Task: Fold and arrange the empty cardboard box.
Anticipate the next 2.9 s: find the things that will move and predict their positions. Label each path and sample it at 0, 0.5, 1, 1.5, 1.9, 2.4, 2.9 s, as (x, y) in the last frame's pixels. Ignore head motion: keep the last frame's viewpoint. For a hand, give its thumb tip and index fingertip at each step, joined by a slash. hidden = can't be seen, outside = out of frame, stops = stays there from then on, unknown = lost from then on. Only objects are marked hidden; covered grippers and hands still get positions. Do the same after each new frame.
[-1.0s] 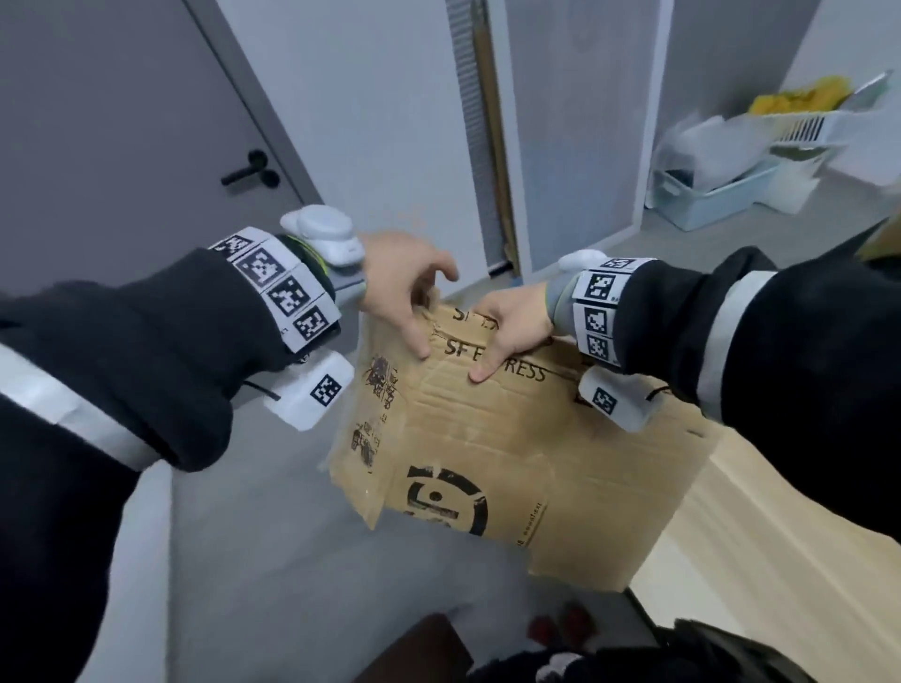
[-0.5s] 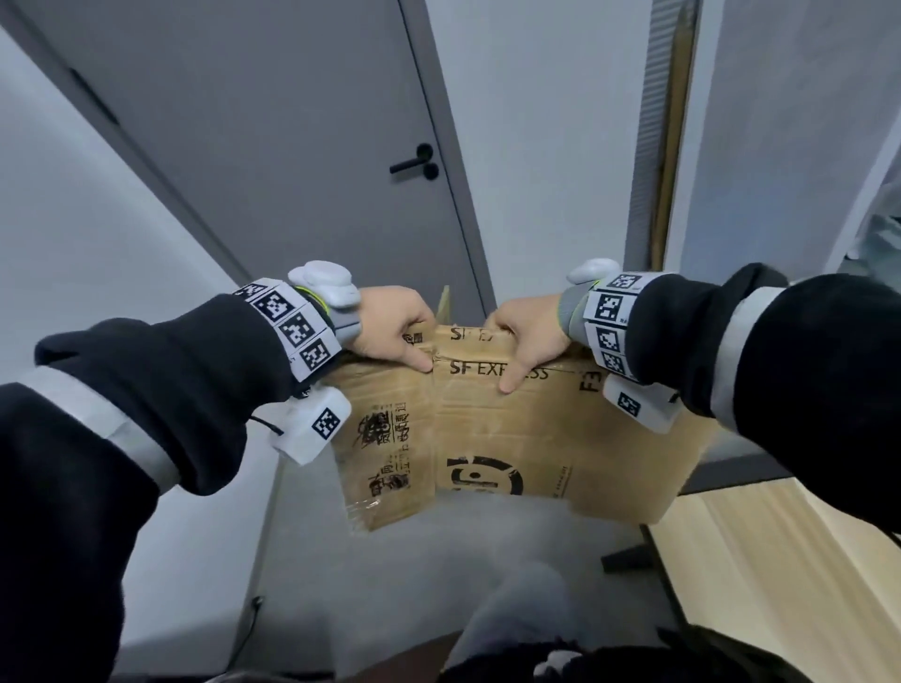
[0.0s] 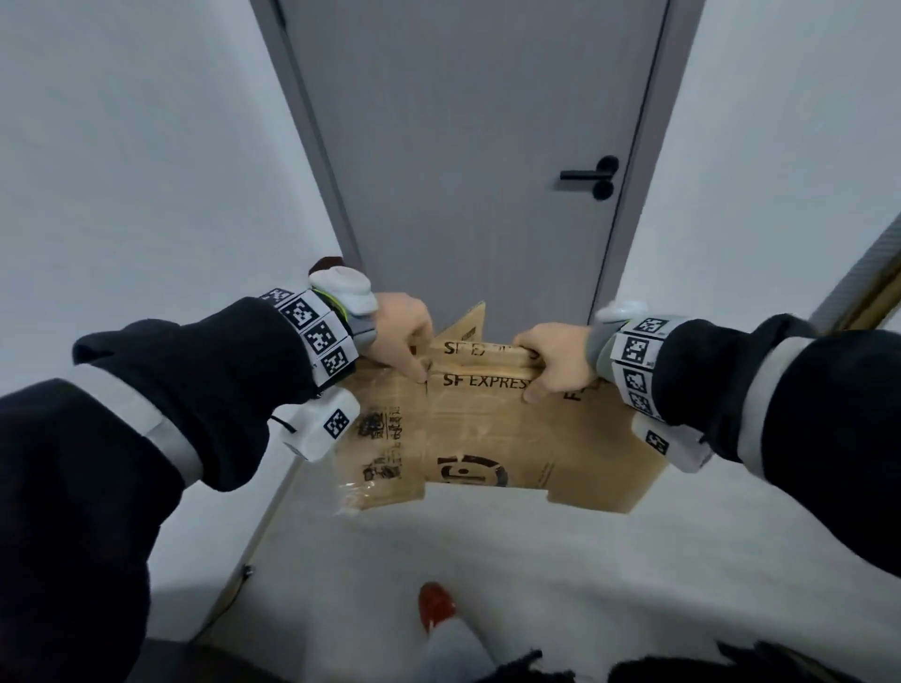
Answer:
flattened brown cardboard box: (493, 423) (264, 341) (151, 351) (148, 441) (169, 506) (190, 550) (203, 570)
left hand: (428, 374)/(407, 355) (218, 342)/(210, 332) (90, 373)/(72, 367) (78, 501)/(83, 496) (145, 554)/(139, 525) (149, 600)/(151, 588) (175, 619)/(178, 616)
right hand: (523, 399)/(522, 373) (267, 321)/(260, 311) (185, 325)/(177, 315) (181, 407)/(174, 407) (195, 478)/(189, 472) (214, 517)/(208, 517) (225, 539)/(218, 538)

